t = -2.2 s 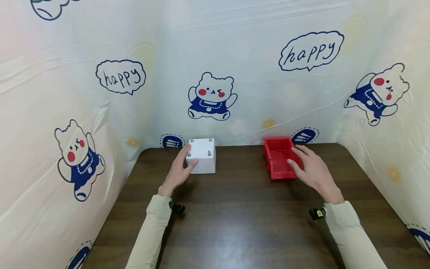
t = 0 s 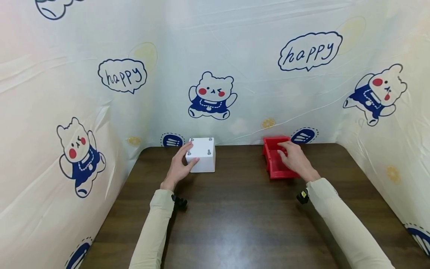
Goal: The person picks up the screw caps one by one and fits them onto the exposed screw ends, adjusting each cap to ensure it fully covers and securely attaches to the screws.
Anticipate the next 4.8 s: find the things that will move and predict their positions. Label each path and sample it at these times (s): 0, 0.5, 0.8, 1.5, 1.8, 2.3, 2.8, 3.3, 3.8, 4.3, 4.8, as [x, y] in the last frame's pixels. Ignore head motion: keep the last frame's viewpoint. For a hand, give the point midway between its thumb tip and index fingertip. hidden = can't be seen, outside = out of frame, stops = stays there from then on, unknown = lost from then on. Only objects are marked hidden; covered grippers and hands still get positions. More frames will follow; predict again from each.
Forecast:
right hand: [273, 148] [270, 148] [269, 149] [267, 151] [265, 150] [265, 152] [265, 153] [263, 155] stops

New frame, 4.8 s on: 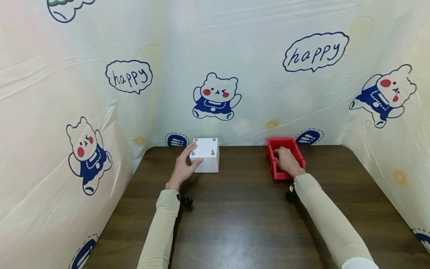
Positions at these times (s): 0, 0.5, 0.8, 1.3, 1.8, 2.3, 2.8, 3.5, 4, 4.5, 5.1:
small red screw cap: hidden hidden hidden hidden hidden [264, 143] [261, 143] [257, 141] [253, 141] [250, 141] [247, 140]
right hand: [267, 157] [268, 153] [269, 151] [269, 147] [265, 144] [258, 143] [255, 144] [251, 142] [246, 143] [243, 143] [240, 142]

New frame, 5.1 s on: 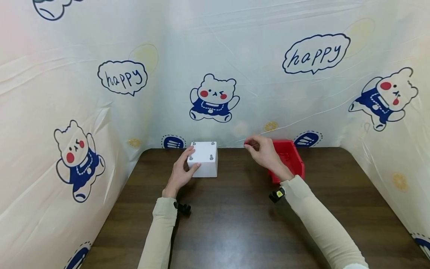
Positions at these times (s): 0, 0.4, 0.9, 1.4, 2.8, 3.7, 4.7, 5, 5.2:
small red screw cap: [245, 143] [243, 144] [240, 144] [236, 145] [229, 146] [225, 146] [219, 148] stops
right hand: [238, 145] [236, 145] [233, 146] [229, 146] [222, 147] [219, 147] [214, 149] stops

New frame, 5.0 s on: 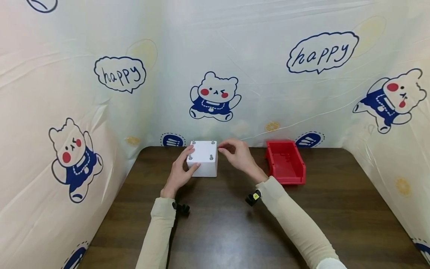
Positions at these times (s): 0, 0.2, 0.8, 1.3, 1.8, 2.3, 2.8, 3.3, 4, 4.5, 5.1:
small red screw cap: [218, 147] [218, 148] [215, 149] [214, 151] [213, 152] [212, 152] stops
right hand: [213, 148] [212, 149] [208, 150] [207, 152] [206, 154] stops

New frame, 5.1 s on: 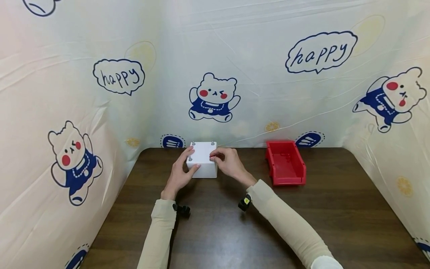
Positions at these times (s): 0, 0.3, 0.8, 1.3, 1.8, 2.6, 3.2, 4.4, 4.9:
right hand: [204, 157] [204, 157] [204, 158] [208, 155] [216, 152] [229, 147] [235, 146] [250, 145] [255, 145]

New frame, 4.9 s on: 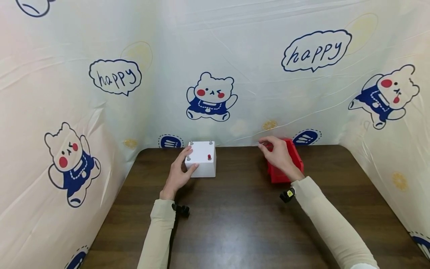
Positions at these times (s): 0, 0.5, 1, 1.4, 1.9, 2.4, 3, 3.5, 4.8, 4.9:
right hand: [253, 144] [256, 143] [261, 143] [263, 143] [265, 144] [265, 145] [264, 146] [264, 148] [264, 153] [264, 154]

